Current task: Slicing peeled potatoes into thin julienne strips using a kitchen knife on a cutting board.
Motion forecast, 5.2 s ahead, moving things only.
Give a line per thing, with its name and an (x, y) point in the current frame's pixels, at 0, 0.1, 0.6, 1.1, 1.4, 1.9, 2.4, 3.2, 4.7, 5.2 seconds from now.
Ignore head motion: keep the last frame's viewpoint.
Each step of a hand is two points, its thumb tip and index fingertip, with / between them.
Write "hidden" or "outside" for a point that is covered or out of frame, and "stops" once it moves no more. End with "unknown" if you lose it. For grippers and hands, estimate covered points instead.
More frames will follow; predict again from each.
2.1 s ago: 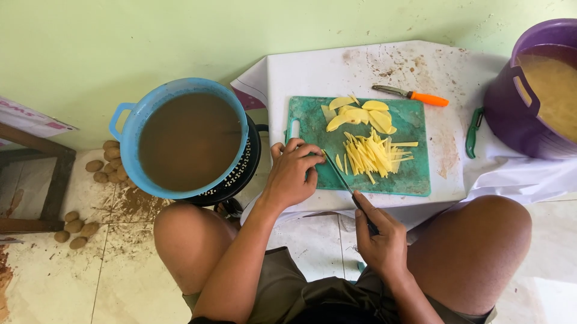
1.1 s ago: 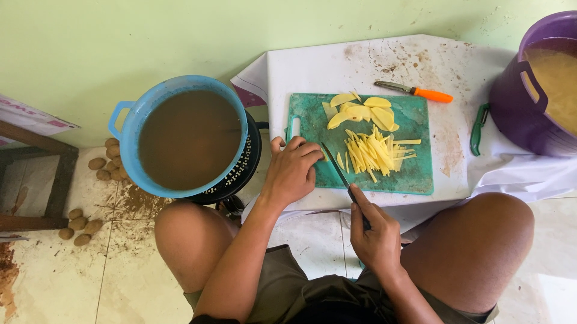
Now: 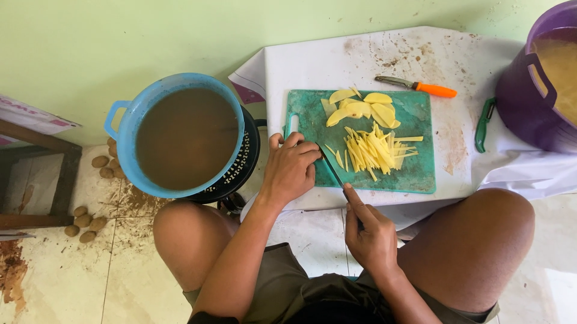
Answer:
black-handled kitchen knife: (342, 185) (342, 186) (346, 184) (337, 182) (343, 187) (342, 186) (348, 181) (341, 185) (380, 179) (382, 179)
long yellow potato slice: (336, 117) (336, 117) (336, 117) (336, 117) (336, 117) (336, 117) (336, 117) (336, 117) (345, 110) (340, 121)
left hand: (308, 160)/(319, 157) (307, 160)/(318, 158) (307, 159)/(318, 159) (307, 160)/(317, 158) (306, 159)/(316, 159) (312, 163)/(320, 159) (313, 164)/(321, 162) (310, 159)/(316, 155) (331, 121)/(337, 112) (323, 129)/(333, 126)
right hand: (353, 209)/(348, 186) (352, 210)/(347, 186) (356, 208)/(353, 185) (348, 207)/(342, 182) (354, 211)/(350, 188) (350, 210)/(347, 186) (356, 204)/(355, 181) (350, 211)/(347, 187) (386, 207)/(391, 182) (387, 207)/(392, 181)

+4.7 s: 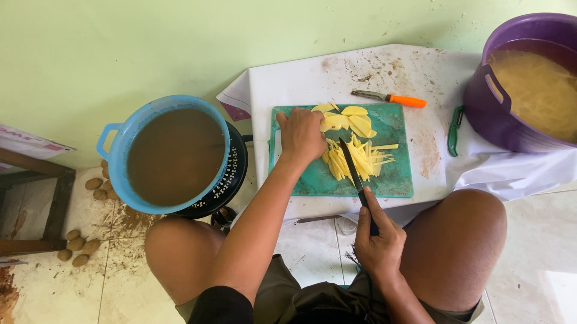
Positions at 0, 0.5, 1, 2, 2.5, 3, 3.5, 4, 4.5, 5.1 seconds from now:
black-handled kitchen knife: (359, 187) (360, 187) (359, 188) (326, 200) (322, 200) (319, 200) (328, 199) (320, 202) (317, 197) (329, 200)
long yellow potato slice: (324, 124) (320, 135) (313, 139) (307, 183) stops
left hand: (314, 135)/(319, 127) (307, 143)/(315, 140) (300, 147)/(307, 148) (300, 180)/(303, 182) (296, 181)/(303, 178) (297, 181)/(302, 182) (294, 182)/(301, 183) stops
right hand: (365, 213)/(368, 190) (366, 213)/(369, 188) (365, 214)/(368, 191) (335, 223)/(332, 200) (332, 228)/(327, 201) (331, 228)/(325, 200) (338, 224)/(335, 201) (330, 228)/(324, 203) (329, 225)/(322, 197) (339, 225)/(335, 202)

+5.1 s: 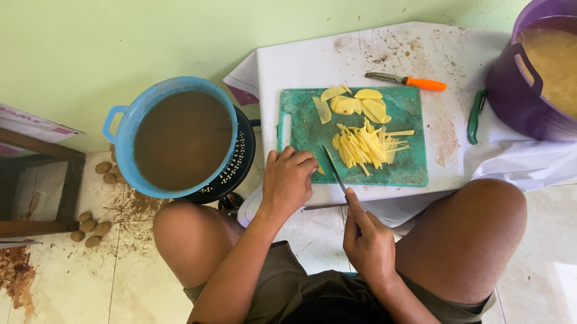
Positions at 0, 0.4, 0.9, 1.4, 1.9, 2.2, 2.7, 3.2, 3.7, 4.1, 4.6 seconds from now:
black-handled kitchen knife: (343, 188) (332, 190) (342, 185) (333, 190) (331, 184) (335, 189) (327, 186) (343, 186) (343, 186) (332, 189) (366, 179)
left hand: (305, 171)/(314, 167) (304, 171)/(314, 166) (303, 172)/(313, 170) (304, 173)/(313, 168) (304, 170)/(313, 169) (305, 171)/(312, 171) (307, 169)/(314, 169) (311, 168)/(314, 166) (337, 181)/(340, 157) (299, 161)/(304, 140) (304, 148)/(301, 128)
right hand: (353, 214)/(351, 191) (345, 219)/(338, 192) (351, 210)/(348, 186) (344, 217)/(338, 190) (342, 208)/(334, 181) (347, 211)/(337, 185) (339, 210)/(330, 183) (352, 207)/(341, 189) (351, 208)/(343, 190) (348, 212)/(339, 192) (371, 206)/(376, 182)

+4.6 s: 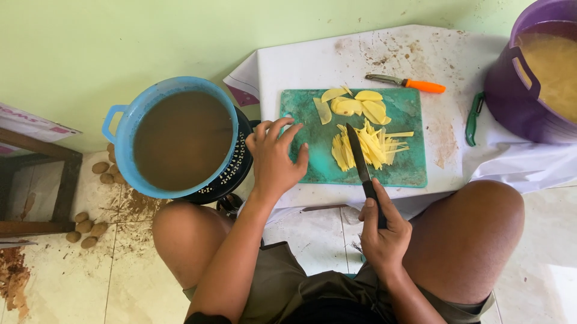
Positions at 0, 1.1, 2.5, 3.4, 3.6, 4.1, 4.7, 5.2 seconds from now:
black-handled kitchen knife: (365, 177) (365, 177) (356, 180) (338, 185) (335, 184) (333, 184) stops
thin translucent potato slice: (322, 111) (316, 123) (305, 171) (316, 161) (318, 162) (316, 167) stops
left hand: (304, 146)/(301, 127) (307, 117)/(304, 121) (293, 170)/(294, 171) (307, 173)/(311, 169) (307, 172)/(312, 168) (305, 170)/(311, 163) stops
right hand: (370, 204)/(375, 181) (371, 204)/(377, 181) (362, 206)/(367, 184) (346, 210)/(344, 186) (344, 210)/(341, 186) (342, 210)/(339, 186) (342, 207)/(339, 181) (344, 210)/(338, 181)

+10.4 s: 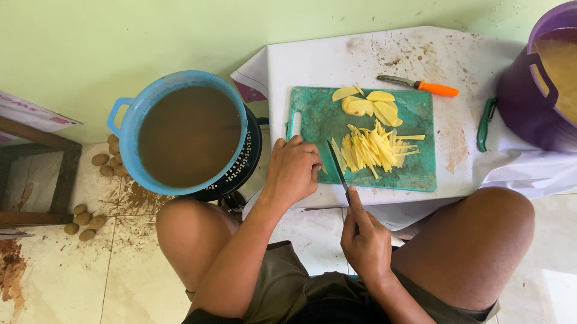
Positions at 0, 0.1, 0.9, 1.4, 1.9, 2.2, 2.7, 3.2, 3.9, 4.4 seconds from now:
black-handled kitchen knife: (345, 185) (343, 188) (344, 185) (349, 188) (347, 183) (348, 183) (338, 185) (388, 174) (437, 175) (431, 173)
thin translucent potato slice: (324, 167) (324, 167) (324, 161) (325, 157) (323, 156) (314, 151) (322, 152) hidden hidden hidden
half-moon potato slice: (380, 96) (380, 96) (380, 96) (380, 96) (380, 96) (380, 96) (380, 96) (380, 96) (390, 98) (398, 99)
left hand: (313, 165)/(317, 167) (313, 166)/(317, 166) (313, 164)/(315, 166) (320, 164)/(320, 158) (315, 159)/(316, 161) (301, 148)/(301, 147) (283, 147)/(288, 135) (298, 148)/(300, 136) (375, 100)/(386, 103) (370, 99)/(384, 101)
right hand: (354, 214)/(353, 188) (350, 215)/(350, 187) (354, 212)/(351, 186) (359, 217)/(356, 191) (357, 208)/(355, 183) (357, 209)/(356, 183) (352, 211)/(342, 186) (391, 202)/(397, 178) (431, 206)/(444, 181) (428, 204)/(440, 178)

